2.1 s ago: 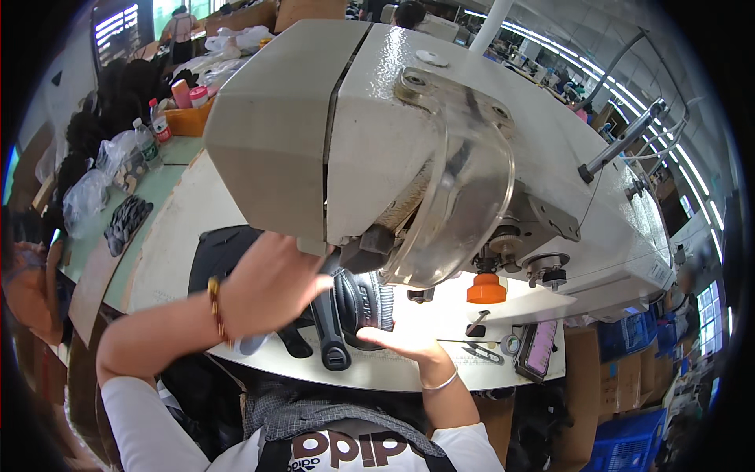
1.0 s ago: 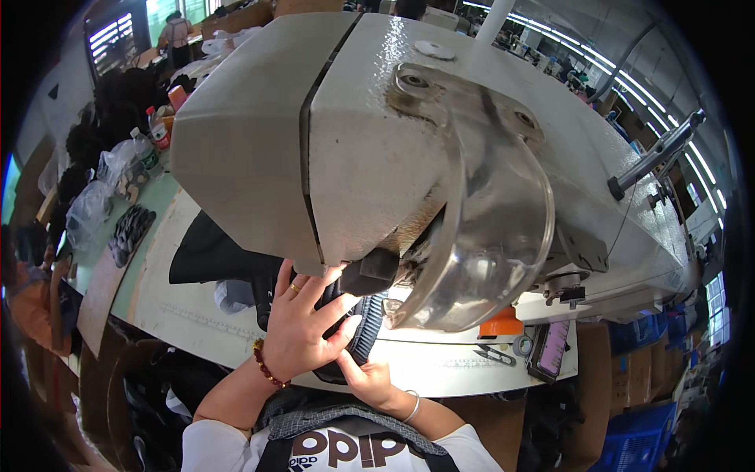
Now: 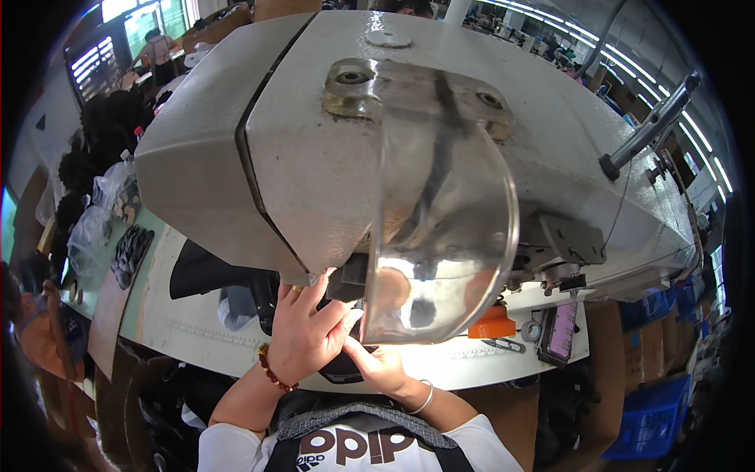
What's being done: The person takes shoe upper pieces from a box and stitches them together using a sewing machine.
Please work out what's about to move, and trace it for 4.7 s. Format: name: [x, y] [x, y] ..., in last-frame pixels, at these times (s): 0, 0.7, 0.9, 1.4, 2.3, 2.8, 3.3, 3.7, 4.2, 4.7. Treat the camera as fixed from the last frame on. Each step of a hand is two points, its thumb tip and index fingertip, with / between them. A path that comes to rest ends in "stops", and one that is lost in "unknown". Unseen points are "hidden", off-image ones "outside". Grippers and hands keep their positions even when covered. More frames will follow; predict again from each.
black shoe upper with grey lining: [274, 297] [271, 297] [271, 297] [269, 294] [282, 294] [267, 291] [260, 289] [251, 288] [259, 275] [242, 261]
left hand: [348, 317]/[340, 313] [344, 307]/[346, 279] [337, 303]/[337, 262] [337, 306]/[336, 290] [329, 295]/[325, 278] [325, 288]/[317, 267] [325, 278]/[317, 260] [311, 273]/[324, 259] [325, 253]/[329, 235] [332, 243]/[342, 227]
right hand: [341, 343]/[338, 321] [341, 326]/[348, 294] [345, 318]/[347, 289] [390, 307]/[353, 279] [357, 313]/[351, 297] [360, 325]/[358, 303] [367, 330]/[370, 323] [368, 333]/[366, 311] [373, 306]/[356, 291] [365, 306]/[354, 299]

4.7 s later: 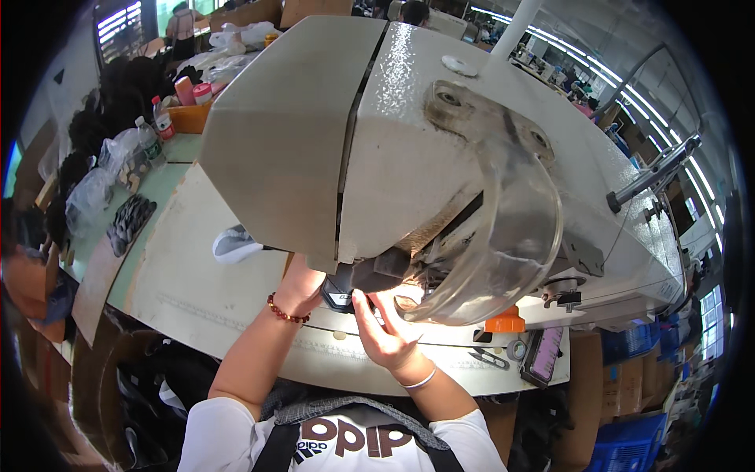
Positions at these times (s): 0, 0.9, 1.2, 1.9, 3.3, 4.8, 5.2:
black shoe upper with grey lining: [250, 244] [258, 269] [257, 263] [257, 261] [262, 307] [270, 291] [322, 330]
left hand: [341, 239]/[352, 225] [332, 255]/[326, 236] [338, 249]/[332, 229] [335, 236]/[336, 222] [322, 275]/[341, 286] [250, 260]/[257, 213] [278, 333]/[274, 285]
right hand: [365, 304]/[357, 296] [366, 308]/[361, 282] [364, 307]/[359, 279] [372, 306]/[378, 288] [382, 291]/[386, 281] [290, 293]/[301, 278] [330, 304]/[336, 314]

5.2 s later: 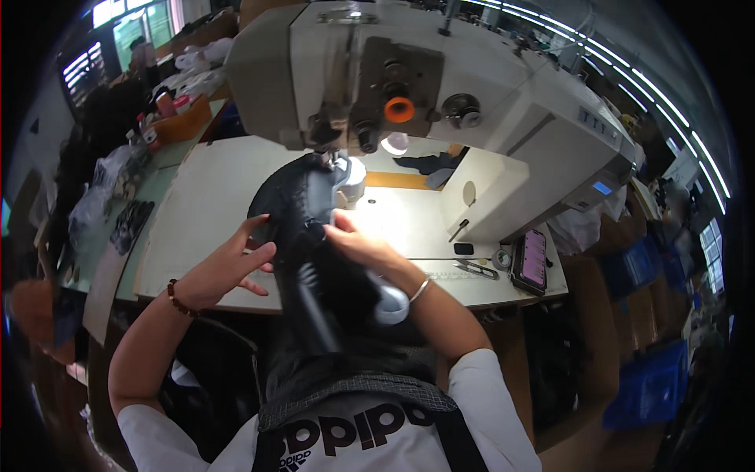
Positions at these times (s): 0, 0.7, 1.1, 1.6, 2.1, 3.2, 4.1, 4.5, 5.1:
black shoe upper with grey lining: [309, 248] [299, 250] [301, 253] [303, 252] [302, 243] [320, 244] [350, 246] [330, 243] [305, 233]
left hand: [269, 246]/[264, 217] [323, 180]/[325, 174] [317, 180]/[318, 172] [313, 180]/[316, 171] [309, 174]/[319, 161] [318, 177]/[316, 163] [310, 186]/[313, 177] [295, 169]/[301, 164] [311, 242]/[280, 188]
right hand: [313, 224]/[320, 237] [314, 237]/[328, 258] [316, 241]/[335, 262] [322, 239]/[337, 260] [321, 230]/[335, 249] [345, 236]/[344, 227] [372, 222]/[366, 214] [353, 233]/[357, 231] [330, 229]/[329, 229]

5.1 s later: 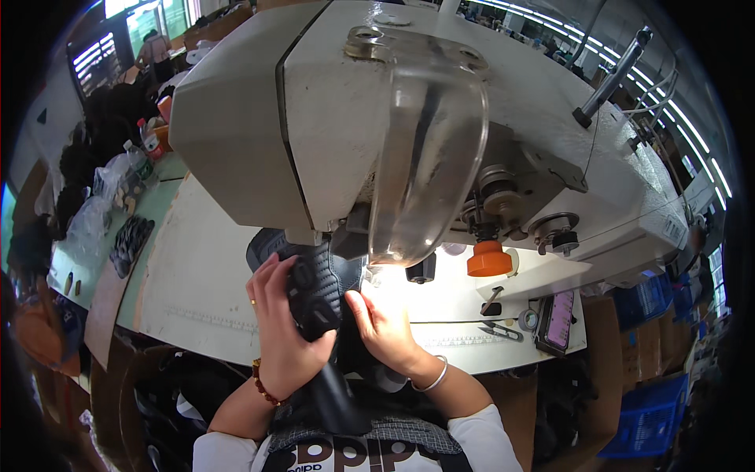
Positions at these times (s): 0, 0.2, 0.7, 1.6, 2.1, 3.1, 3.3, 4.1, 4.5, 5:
left hand: [327, 319]/[289, 262] [301, 323]/[270, 267] [296, 316]/[264, 261] [301, 299]/[272, 252] [298, 291]/[265, 245] [290, 267]/[272, 221] [292, 253]/[273, 212] [289, 223]/[289, 211] [294, 206]/[293, 193] [284, 207]/[282, 190]
right hand: [349, 298]/[348, 296] [346, 293]/[346, 297] [348, 286]/[356, 299] [354, 281]/[357, 281] [363, 285]/[363, 269] [360, 288]/[352, 269] [363, 288]/[358, 274] [359, 288]/[356, 274] [362, 290]/[364, 277] [360, 280]/[355, 268]

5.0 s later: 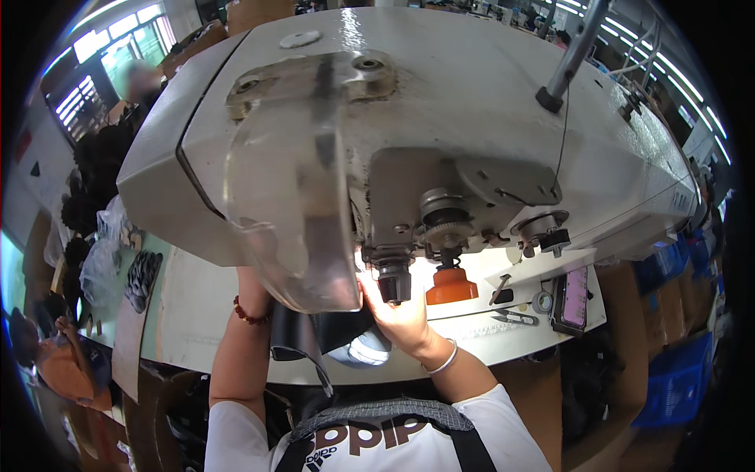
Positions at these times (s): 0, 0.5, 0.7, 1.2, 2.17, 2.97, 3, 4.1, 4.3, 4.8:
black shoe upper with grey lining: [319, 328] [314, 327] [314, 327] [301, 329] [307, 318] [283, 322] [281, 323] [279, 318] [279, 316] [283, 321]
small metal thread snips: [516, 317] [516, 317] [516, 317] [516, 317] [513, 317] [379, 268] [376, 266] hidden hidden hidden
left hand: [279, 225]/[274, 209] [229, 349]/[206, 308] [400, 373]/[375, 319] [373, 317]/[350, 269] [339, 288]/[339, 267] [315, 300]/[324, 274] [314, 299]/[323, 273] [367, 329]/[359, 302] [363, 328]/[357, 299] [379, 325]/[368, 305]
right hand: [363, 287]/[356, 277] [443, 322]/[454, 300] [661, 289]/[669, 271] [689, 196]/[695, 183] [502, 326]/[506, 315] [385, 279]/[392, 258] [381, 276]/[389, 255] [401, 277]/[409, 266] [414, 274]/[395, 266] [394, 257]/[361, 255]

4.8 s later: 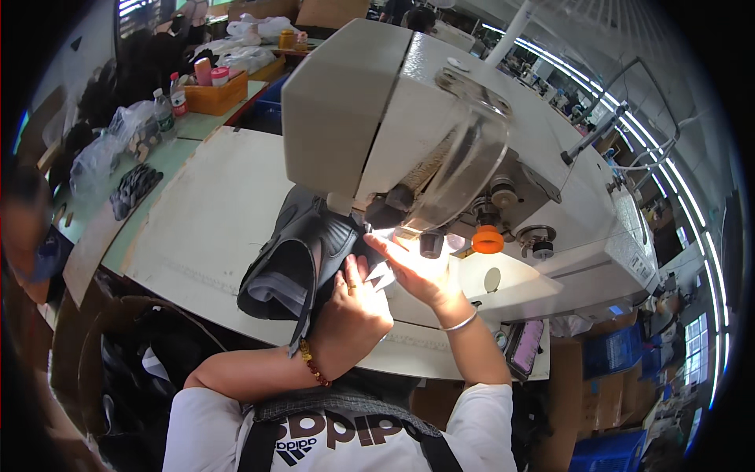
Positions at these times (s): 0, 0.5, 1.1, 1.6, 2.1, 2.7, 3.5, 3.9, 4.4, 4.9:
black shoe upper with grey lining: [301, 257] [305, 258] [302, 256] [306, 259] [308, 271] [299, 266] stops
left hand: [363, 303]/[360, 281] [364, 302]/[363, 281] [384, 288]/[381, 256] [377, 289]/[368, 245] [366, 290]/[362, 247] [377, 301]/[368, 264] [379, 303]/[374, 263] [380, 303]/[371, 266] [365, 279]/[362, 257] [365, 279]/[359, 260]
right hand: [394, 250]/[372, 236] [392, 248]/[382, 237] [401, 249]/[388, 235] [395, 262]/[407, 250] [385, 254]/[396, 244] [404, 270]/[410, 263] [388, 260]/[391, 247] [386, 258]/[390, 245] [386, 256]/[405, 269] [386, 256]/[405, 273]

